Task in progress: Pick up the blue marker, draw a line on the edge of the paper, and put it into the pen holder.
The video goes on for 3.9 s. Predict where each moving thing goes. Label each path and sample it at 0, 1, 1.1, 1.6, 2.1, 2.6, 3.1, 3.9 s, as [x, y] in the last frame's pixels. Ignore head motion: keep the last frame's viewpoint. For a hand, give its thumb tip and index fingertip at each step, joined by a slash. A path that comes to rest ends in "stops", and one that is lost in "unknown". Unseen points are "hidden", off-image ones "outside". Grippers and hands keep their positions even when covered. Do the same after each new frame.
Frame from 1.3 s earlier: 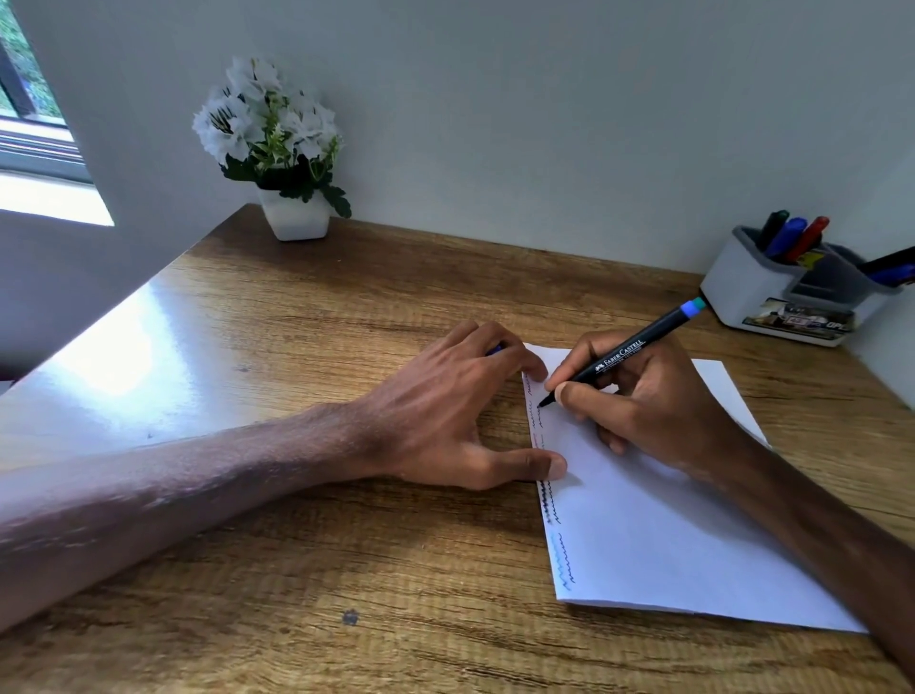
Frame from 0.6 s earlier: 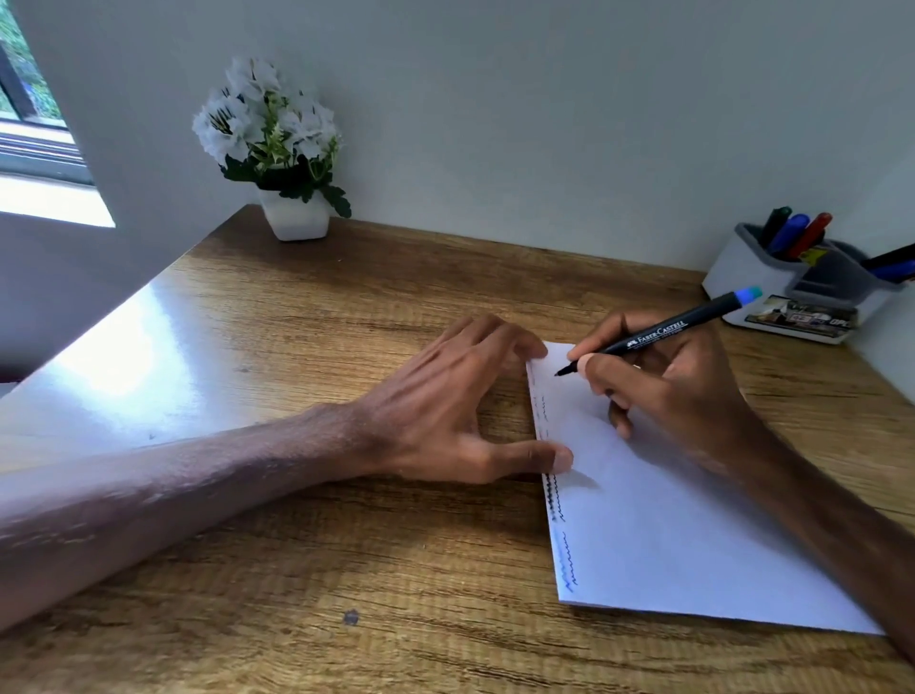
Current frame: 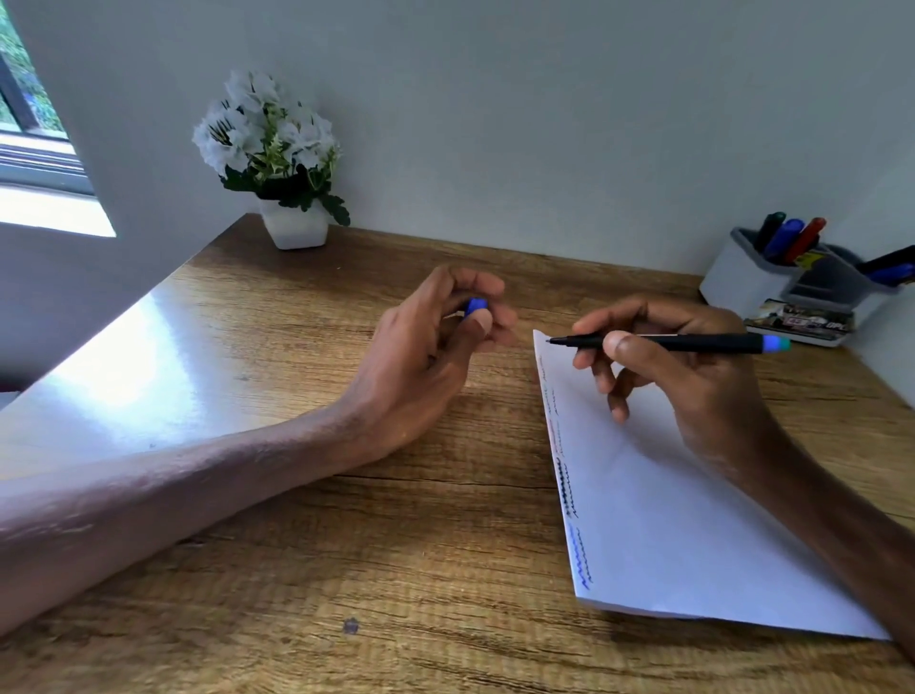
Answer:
black-barreled blue marker: [668, 342] [616, 347] [611, 347] [597, 340] [607, 338] [613, 319] outside outside
blue marker cap: [475, 306] [483, 321] [484, 321] [496, 319] [528, 333] [553, 297] outside outside
left hand: [477, 315]/[491, 294] [467, 294]/[480, 301] [467, 297]/[481, 302] [481, 302]/[495, 310] [505, 324]/[518, 335] [533, 284]/[533, 278] [684, 385]/[694, 386] [660, 398]/[669, 400]
right hand: [611, 337]/[580, 330] [598, 343]/[571, 320] [595, 343]/[565, 325] [576, 351]/[568, 326] [570, 343]/[568, 325] [606, 326]/[601, 290] outside outside

